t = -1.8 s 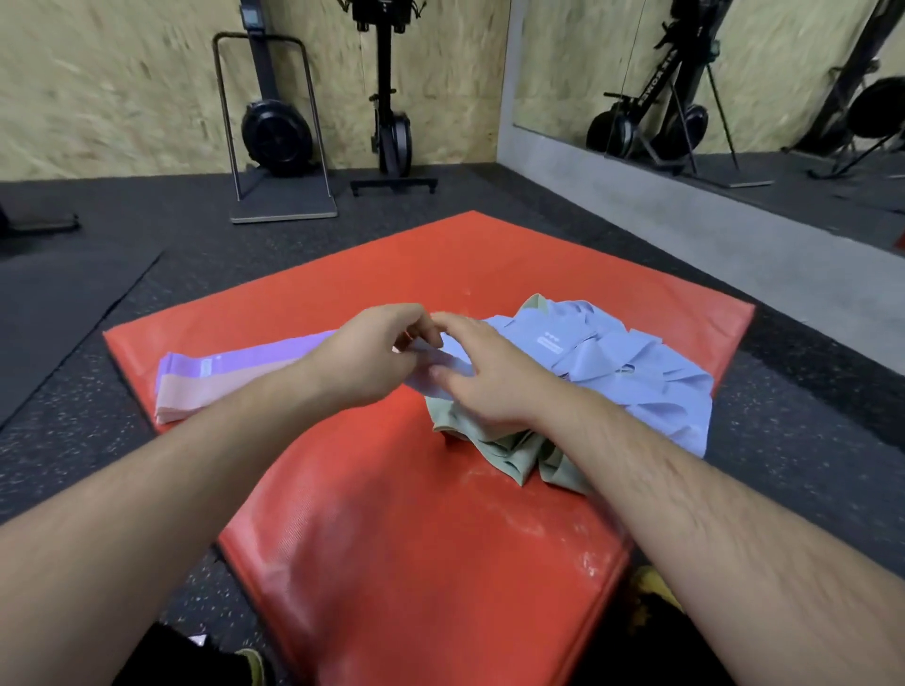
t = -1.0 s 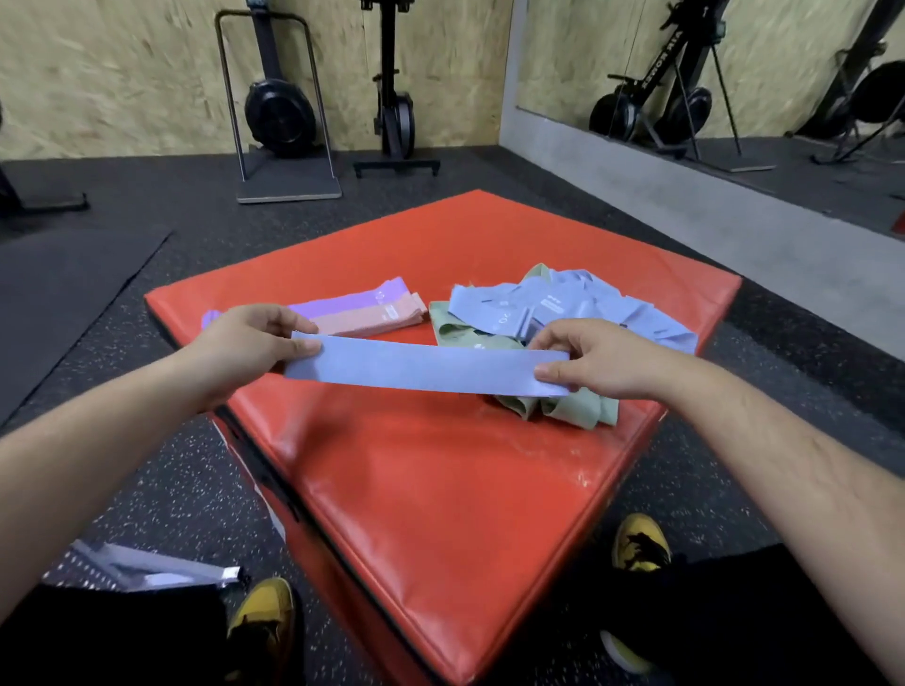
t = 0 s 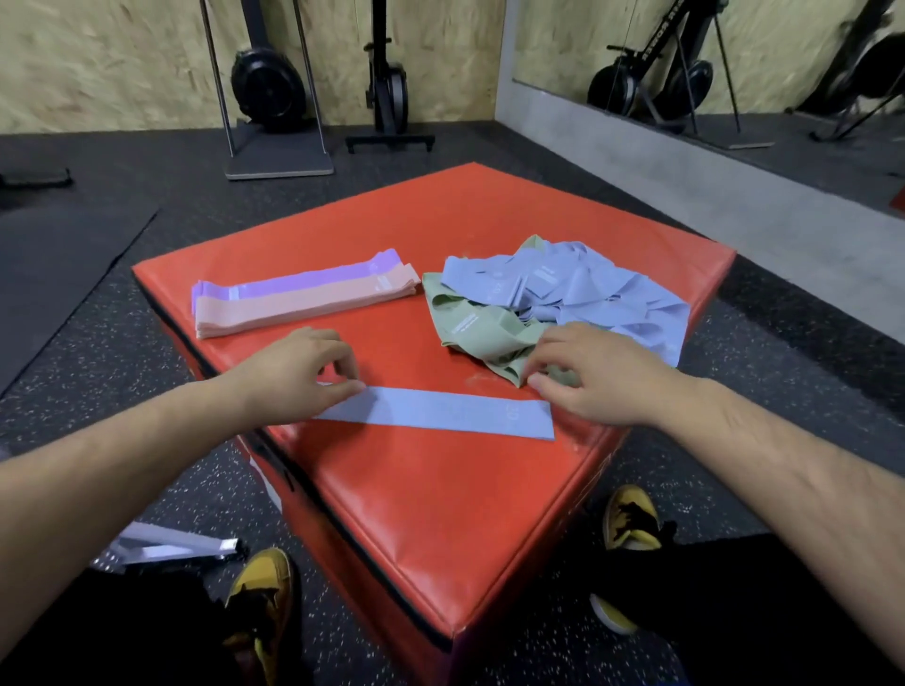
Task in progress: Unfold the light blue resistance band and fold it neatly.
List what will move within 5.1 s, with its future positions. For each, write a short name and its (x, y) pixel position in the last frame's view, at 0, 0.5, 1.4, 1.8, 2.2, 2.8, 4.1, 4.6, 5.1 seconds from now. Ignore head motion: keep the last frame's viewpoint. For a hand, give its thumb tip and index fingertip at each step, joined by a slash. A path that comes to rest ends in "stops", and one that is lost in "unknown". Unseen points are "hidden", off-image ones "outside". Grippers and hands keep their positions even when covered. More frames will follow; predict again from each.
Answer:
light blue resistance band: (491, 279) (494, 275) (421, 291) (384, 294) (418, 327) (437, 412) (428, 422) stops
light blue resistance band: hidden hidden hidden hidden hidden hidden (621, 274) (501, 251) (431, 299)
left hand: (367, 386)/(352, 388) (486, 292)/(478, 288) (404, 271)/(416, 266) (316, 258)/(330, 248) (316, 305)/(325, 298) (373, 408)/(379, 391) (580, 298)/(583, 288) (471, 204)/(465, 180) (406, 251)/(414, 199)
right hand: (533, 378)/(526, 377) (525, 290)/(506, 281) (430, 257)/(410, 238) (427, 313)/(441, 304) (496, 325)/(504, 309) (513, 434)/(506, 393) (649, 265)/(642, 262) (484, 206)/(473, 179) (439, 221)/(425, 211)

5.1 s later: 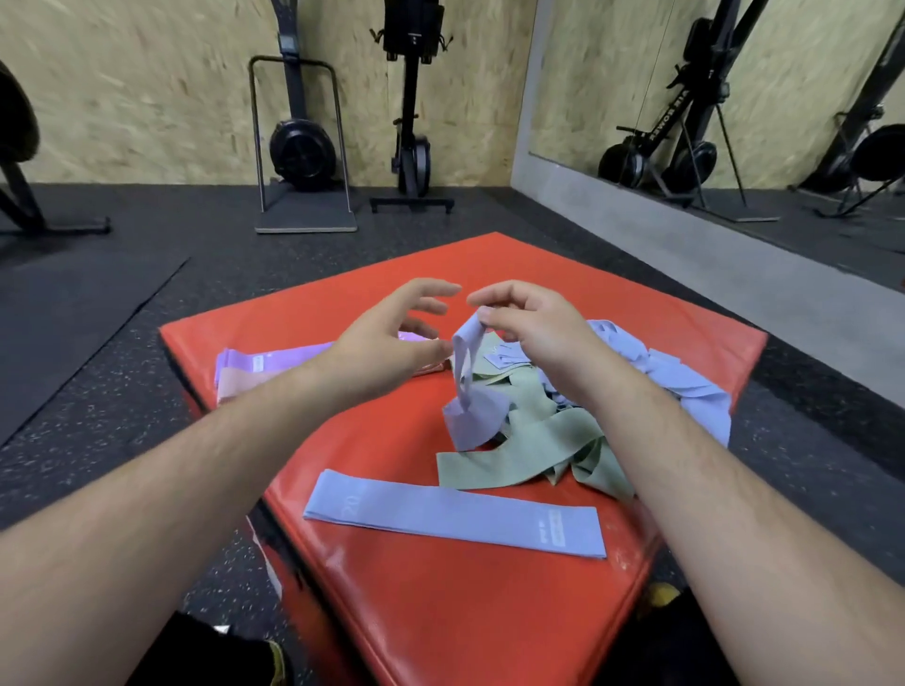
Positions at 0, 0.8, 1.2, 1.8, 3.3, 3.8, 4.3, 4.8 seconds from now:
light blue resistance band: (471, 392) (492, 352) (499, 339) (473, 369) (456, 416) (458, 512) stops
light blue resistance band: hidden hidden hidden hidden hidden (583, 368) (583, 368) (535, 350)
left hand: (448, 342)/(459, 290) (478, 365)/(470, 365) (433, 309)/(454, 287) (489, 325)/(468, 323) (321, 370)/(318, 373) (343, 492)/(346, 465) (431, 494)/(432, 458) (531, 356)/(528, 360)
right hand: (482, 312)/(469, 302) (537, 329)/(513, 291) (542, 356)/(533, 318) (502, 331)/(493, 331) (570, 451)/(571, 444) (574, 533)/(563, 510) (547, 475)/(550, 465) (536, 368)/(548, 386)

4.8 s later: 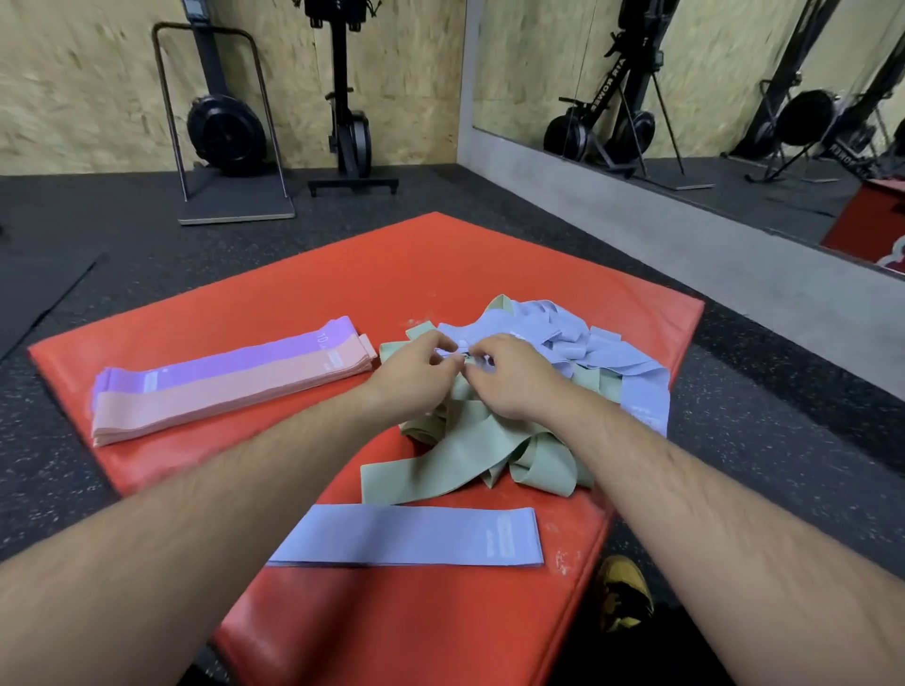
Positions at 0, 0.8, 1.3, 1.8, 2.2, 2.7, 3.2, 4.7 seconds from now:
light blue resistance band: (464, 344) (385, 362) (364, 427) (376, 537) (413, 545) (395, 538) (395, 538) hidden
light blue resistance band: hidden hidden hidden (529, 386) (529, 386) (529, 386) (505, 365) (373, 533)
left hand: (459, 351)/(458, 354) (298, 318)/(307, 330) (216, 391)/(217, 407) (238, 512)/(242, 501) (338, 583)/(359, 527) (487, 413)/(484, 386) (511, 388)/(525, 315) (254, 510)/(243, 499)
right hand: (467, 362)/(482, 380) (454, 391)/(468, 383) (522, 413)/(516, 401) (503, 525)/(506, 509) (485, 567)/(474, 514) (538, 387)/(540, 355) (522, 361)/(537, 369) (485, 521)/(482, 498)

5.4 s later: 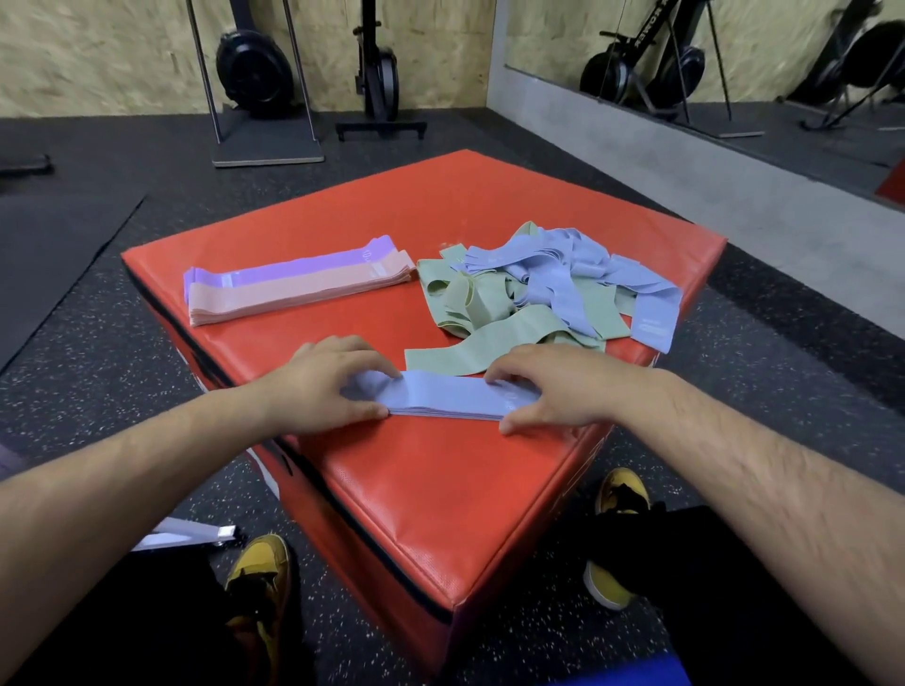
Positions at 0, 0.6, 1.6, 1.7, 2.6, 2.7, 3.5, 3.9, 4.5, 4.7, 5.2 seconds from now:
light blue resistance band: (653, 287) (657, 299) (499, 279) (485, 275) (435, 380) (425, 391) (438, 393) stops
light blue resistance band: hidden hidden hidden hidden (553, 281) (553, 281) (553, 281) (565, 291) (551, 251) (510, 243) (432, 255)
left hand: (389, 410)/(398, 378) (627, 345)/(628, 329) (482, 239)/(491, 248) (463, 238)/(473, 248) (329, 337)/(321, 344) (330, 355)/(321, 360) (440, 368)/(436, 337) (561, 314)/(558, 297) (544, 242)/(537, 240) (512, 238)/(498, 236) (350, 215)/(344, 223)
right hand: (495, 424)/(487, 380) (661, 347)/(657, 321) (500, 266)/(492, 225) (482, 295)/(484, 279) (539, 371)/(525, 370) (531, 380)/(518, 377) (508, 352)/(505, 337) (581, 329)/(573, 318) (552, 240)/(553, 233) (515, 251)/(518, 258) (517, 291)/(527, 286)

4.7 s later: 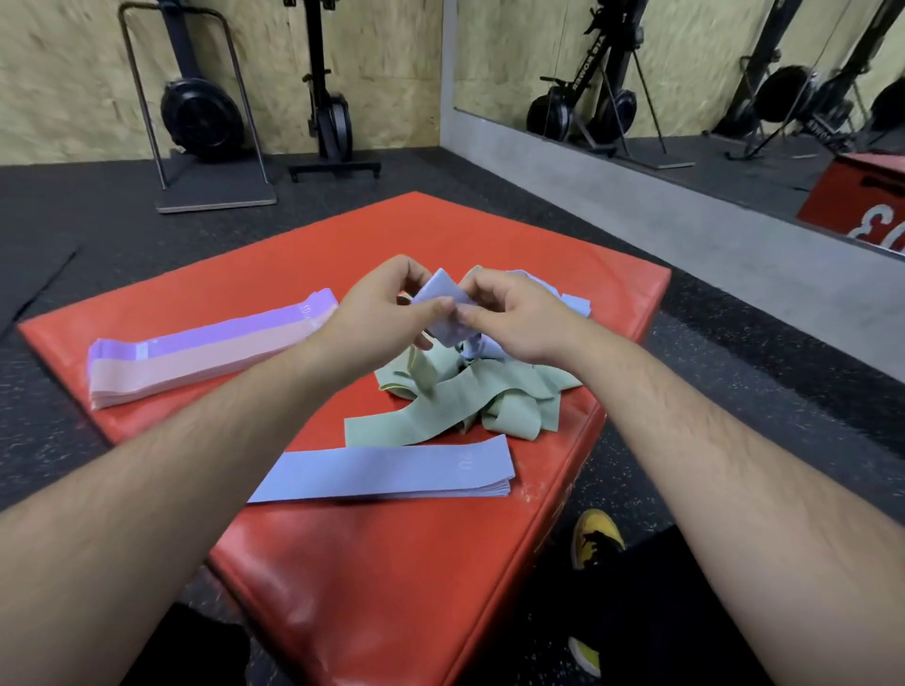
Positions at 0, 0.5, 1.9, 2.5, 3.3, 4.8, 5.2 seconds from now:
light blue resistance band: (445, 306) (363, 322) (387, 469) (379, 473) (379, 473) (379, 473) hidden
light blue resistance band: hidden hidden (487, 346) (484, 332) (480, 315) (340, 435) (348, 478)
left hand: (448, 299)/(434, 297) (264, 285)/(257, 294) (315, 507)/(339, 446) (443, 406)/(439, 365) (500, 325)/(491, 279) (215, 435)/(217, 420) (232, 478)/(249, 467)
right hand: (453, 312)/(458, 318) (461, 351)/(471, 345) (467, 506)/(450, 444) (469, 374)/(472, 369) (491, 320)/(487, 316) (442, 468)/(478, 418) (455, 494)/(461, 452)

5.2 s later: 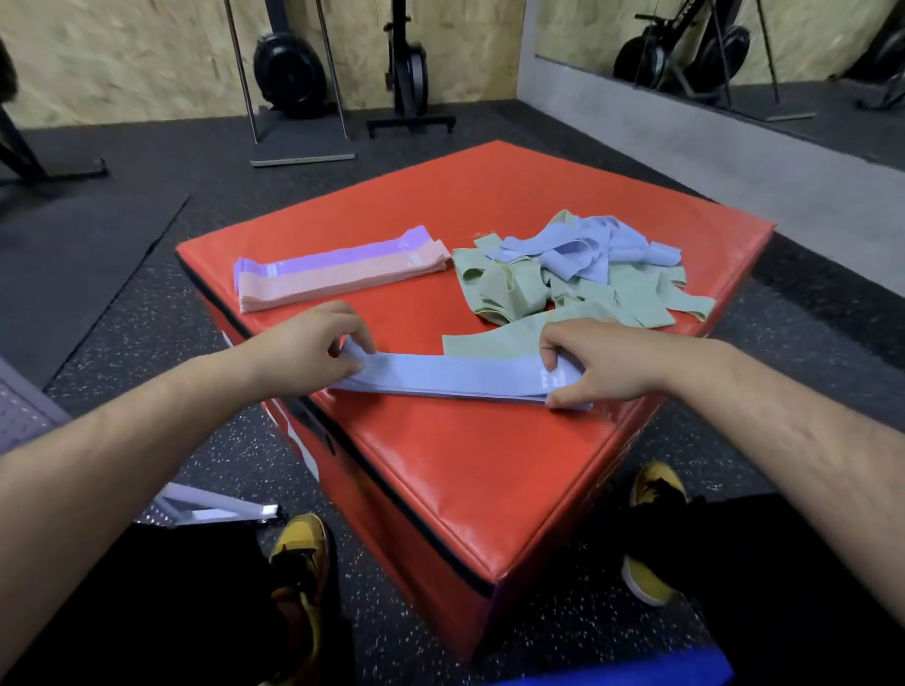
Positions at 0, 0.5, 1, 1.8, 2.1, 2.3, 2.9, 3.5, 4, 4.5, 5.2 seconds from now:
light blue resistance band: (452, 375) (478, 378) (467, 371) (467, 371) (467, 371) (467, 371) (467, 371) (467, 371) hidden hidden hidden
light blue resistance band: (575, 255) (575, 255) (575, 255) (562, 220) (571, 224) (572, 236) (511, 222) (469, 333) (459, 375) (479, 377) (482, 400)
left hand: (358, 367)/(372, 359) (416, 400)/(434, 359) (511, 293)/(506, 266) (566, 244)/(565, 165) (552, 225)/(563, 174) (541, 217)/(552, 206) (459, 167)/(455, 172) (350, 311)/(362, 284) (390, 357)/(390, 326) (434, 399)/(455, 350) (490, 237)/(494, 258)
right hand: (544, 400)/(551, 365) (544, 405)/(530, 357) (555, 273)/(554, 275) (579, 189)/(569, 174) (589, 182)/(578, 168) (587, 174)/(571, 185) (544, 257)/(580, 248) (571, 322)/(558, 302) (558, 364)/(550, 354) (534, 409)/(526, 360) (504, 250)/(494, 262)

